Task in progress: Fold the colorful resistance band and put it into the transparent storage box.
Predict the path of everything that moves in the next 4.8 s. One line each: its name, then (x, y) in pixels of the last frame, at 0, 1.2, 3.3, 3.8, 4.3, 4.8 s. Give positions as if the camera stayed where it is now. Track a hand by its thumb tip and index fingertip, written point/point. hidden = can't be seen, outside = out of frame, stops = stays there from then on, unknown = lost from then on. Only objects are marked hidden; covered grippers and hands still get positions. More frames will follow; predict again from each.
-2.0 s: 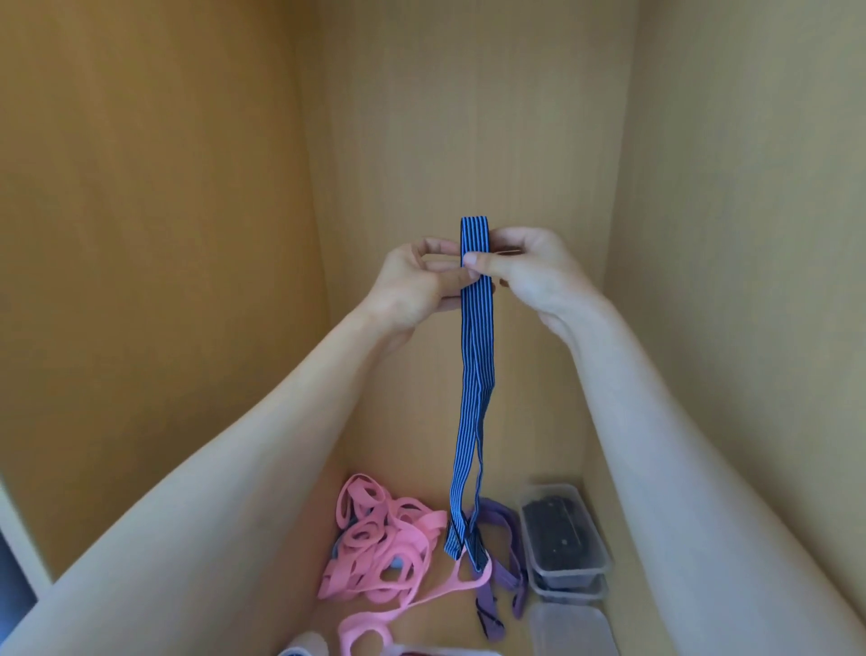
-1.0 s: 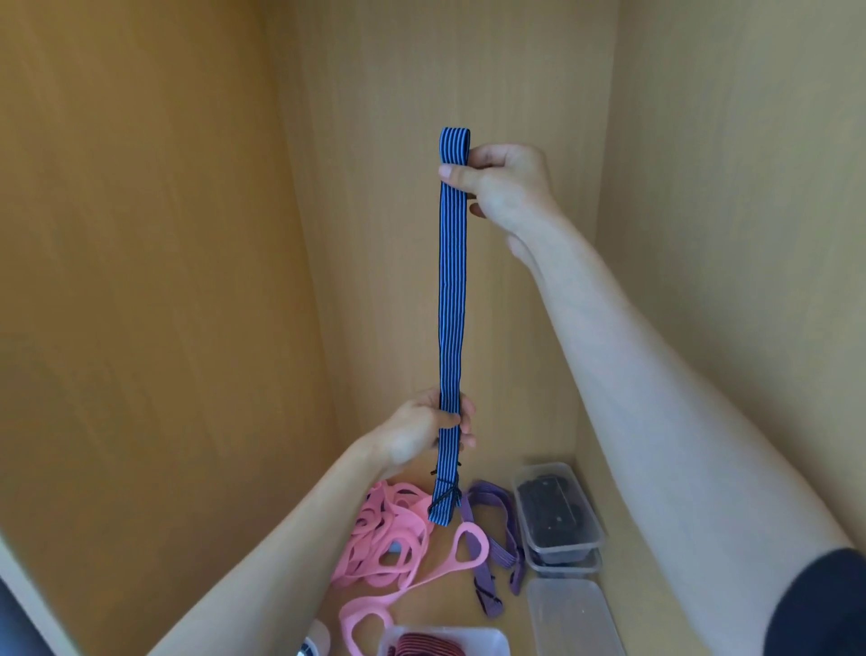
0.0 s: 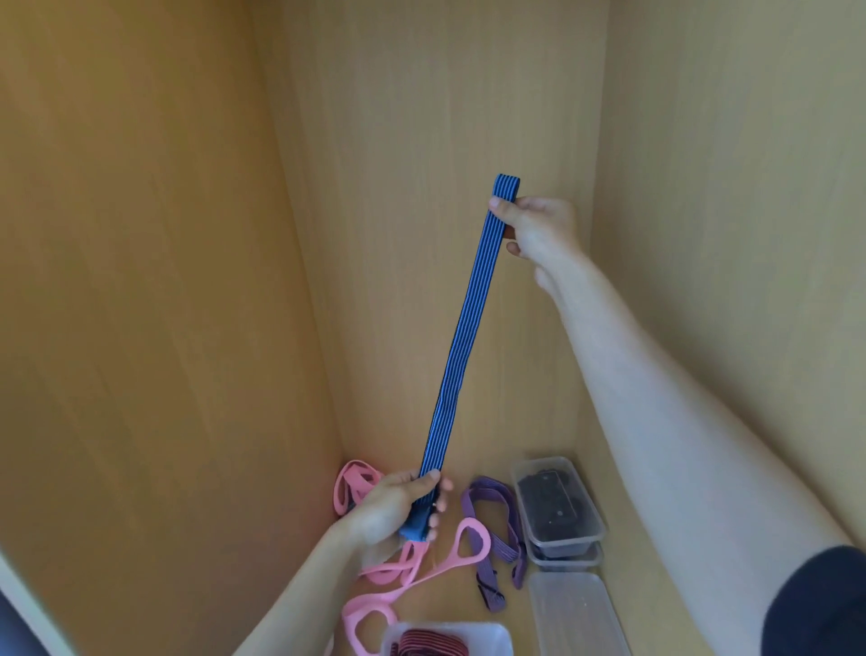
blue and black striped band: (459, 354) (430, 408) (436, 419) (430, 423) (435, 429) (428, 433)
left hand: (439, 477)/(450, 492) (415, 329)/(409, 316) (425, 348)/(457, 337) (428, 367)/(439, 333) (430, 372)/(450, 367) (432, 381)/(446, 379)
right hand: (490, 201)/(496, 214) (465, 425)/(467, 429) unknown

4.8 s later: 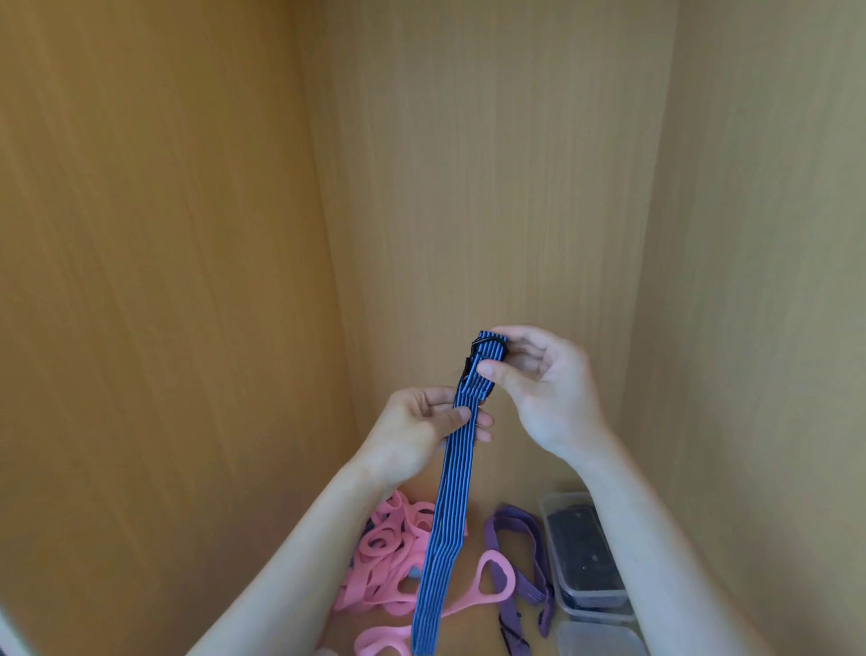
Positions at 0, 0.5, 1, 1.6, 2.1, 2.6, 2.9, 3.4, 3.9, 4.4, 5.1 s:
blue and black striped band: (456, 473) (461, 479) (466, 485) (446, 473) (455, 473) (465, 474) (448, 487) (448, 474) (442, 480) (436, 472) (445, 545)

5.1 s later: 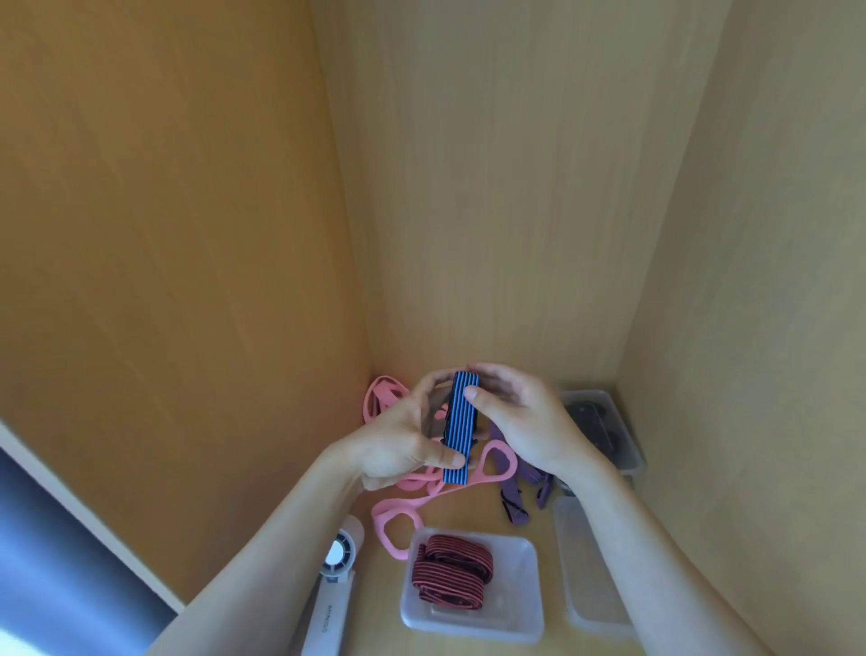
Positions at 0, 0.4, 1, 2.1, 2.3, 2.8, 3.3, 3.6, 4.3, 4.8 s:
blue and black striped band: (460, 425) (459, 471) (446, 548) (442, 604) (441, 609) (440, 608) (444, 611) (447, 613) stops
left hand: (463, 467)/(473, 382) (441, 516)/(460, 454) (409, 565)/(424, 533) (411, 608)/(426, 588) (408, 610)/(420, 590) (418, 602)/(425, 595) (420, 599)/(446, 540) (421, 604)/(451, 547) stops
right hand: (466, 392)/(459, 369) (473, 463)/(478, 436) (465, 554)/(469, 544) (460, 588)/(478, 592) (456, 597)/(476, 597) (460, 594)/(479, 594) (463, 599)/(475, 553) (462, 598)/(473, 558) (492, 527)/(497, 522) (506, 492)/(521, 454)

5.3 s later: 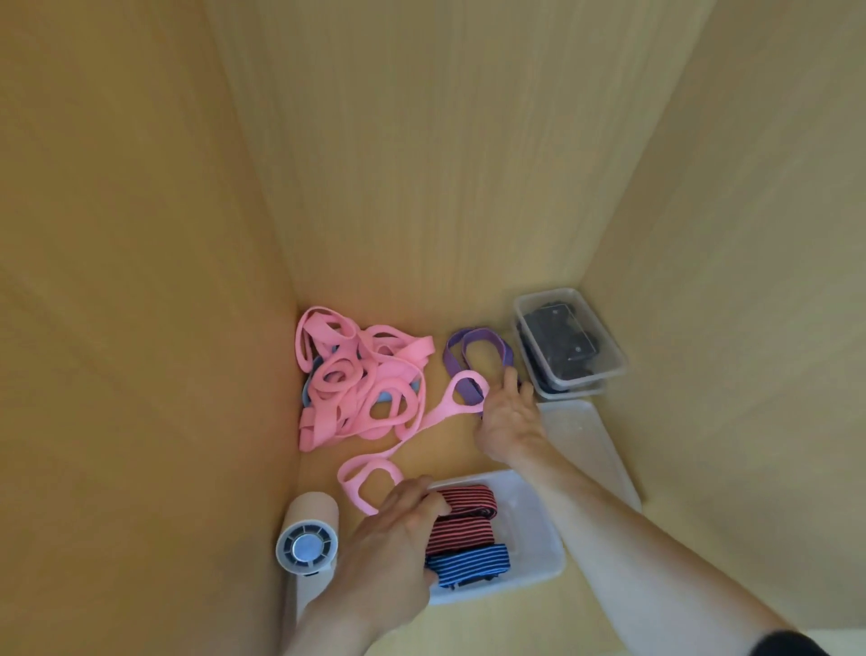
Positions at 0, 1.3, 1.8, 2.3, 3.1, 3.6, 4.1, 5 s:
purple striped band with hooks: (480, 358) (488, 356) (477, 341) (468, 341) (462, 383) (469, 351) (490, 268) (507, 245)
left hand: (437, 564)/(457, 500) (456, 542)/(455, 492) (520, 457)/(495, 367) (461, 334)/(453, 329) (442, 298)/(434, 299) (467, 246)/(464, 248) (487, 116)/(481, 121) (530, 76)/(514, 78)
right hand: (489, 422)/(500, 388) (529, 381)/(536, 370) (487, 362)/(479, 366) (510, 361)/(481, 351) (511, 338)/(495, 315) (524, 292)/(514, 273) (552, 217)/(550, 199) (545, 157)/(572, 125)

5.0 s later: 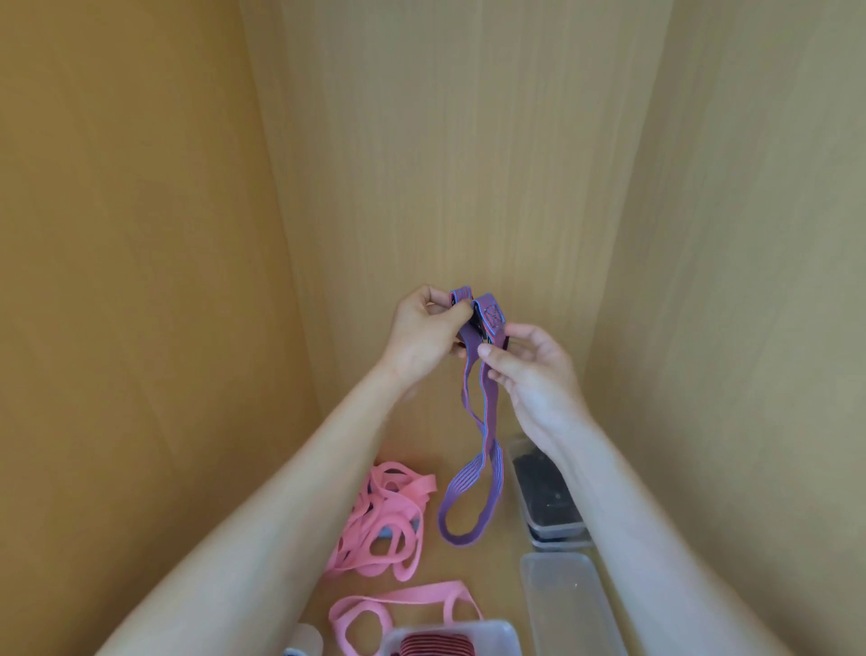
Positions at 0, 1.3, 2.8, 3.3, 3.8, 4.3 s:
purple striped band with hooks: (480, 399) (493, 410) (490, 384) (492, 376) (479, 376) (463, 374)
left hand: (467, 304)/(457, 305) (479, 298)/(466, 278) (488, 313)/(484, 298) (493, 330)/(503, 322) (489, 330)/(513, 332) (484, 311)/(508, 328)
right hand: (478, 350)/(493, 332) (511, 300)/(485, 306) (505, 303)/(499, 285) (490, 274)/(489, 265) (493, 246)/(499, 242) (508, 263)/(527, 241)

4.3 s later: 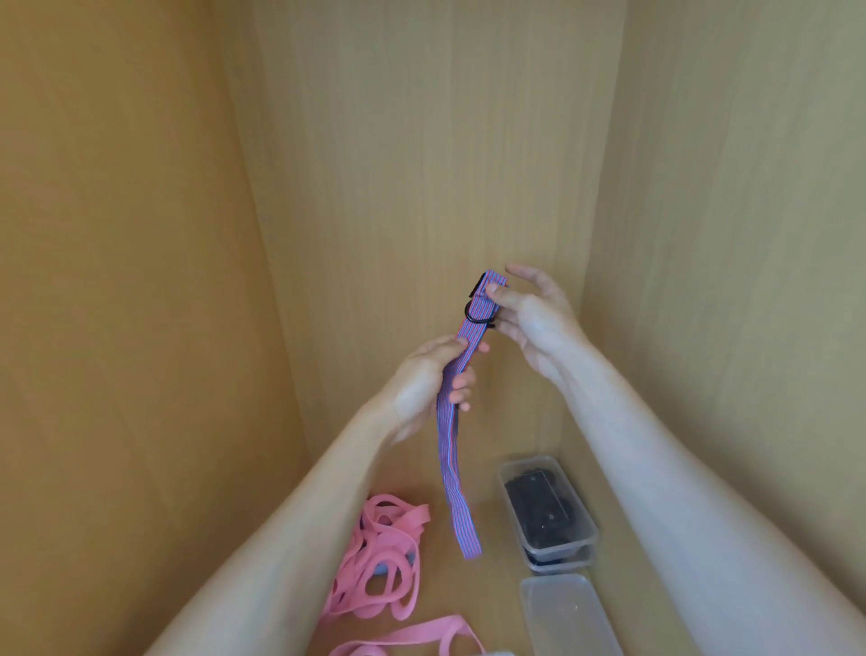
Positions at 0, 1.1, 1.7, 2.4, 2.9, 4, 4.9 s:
purple striped band with hooks: (451, 399) (438, 415) (449, 424) (451, 433) (450, 426) (457, 430) (447, 433)
left hand: (466, 338)/(489, 352) (452, 348)/(451, 342) (440, 340)/(447, 338) (444, 334)/(455, 331) (439, 337)/(453, 335) (446, 328)/(464, 340) (474, 364)/(482, 366)
right hand: (485, 293)/(500, 272) (481, 350)/(471, 351) (465, 347)/(464, 343) (464, 358)/(465, 349) (462, 359)/(469, 350) (470, 355)/(477, 347) (461, 336)/(458, 315)

